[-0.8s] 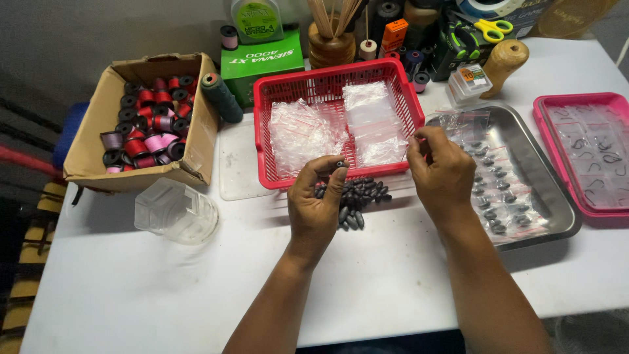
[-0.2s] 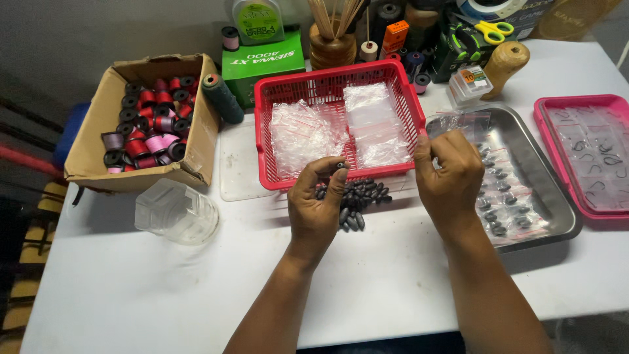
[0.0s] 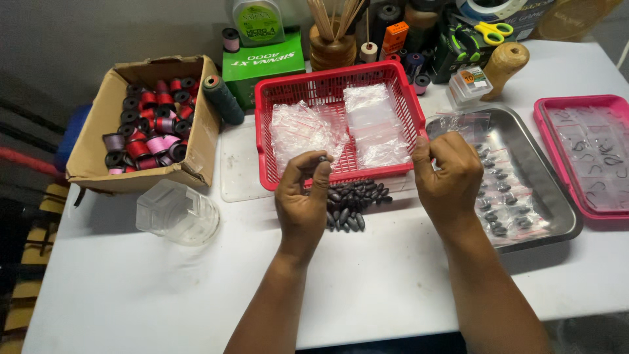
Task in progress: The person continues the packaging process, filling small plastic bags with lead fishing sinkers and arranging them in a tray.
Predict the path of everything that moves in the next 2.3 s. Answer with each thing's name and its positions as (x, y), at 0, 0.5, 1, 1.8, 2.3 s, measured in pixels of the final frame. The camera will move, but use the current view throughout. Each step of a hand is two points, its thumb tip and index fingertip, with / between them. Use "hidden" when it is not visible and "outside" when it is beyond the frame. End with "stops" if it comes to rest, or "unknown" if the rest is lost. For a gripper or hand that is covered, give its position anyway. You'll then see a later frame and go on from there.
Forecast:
small clear zip bag: hidden hidden hidden (286, 111) (312, 121)
left hand: (325, 162)/(324, 153) (275, 146)/(269, 153) (259, 143)/(258, 152) (261, 143)/(259, 152) (266, 145)/(262, 152)
right hand: (420, 136)/(430, 166) (400, 145)/(412, 170) (326, 138)/(339, 142) (288, 104)/(288, 102) (326, 128)/(325, 115)

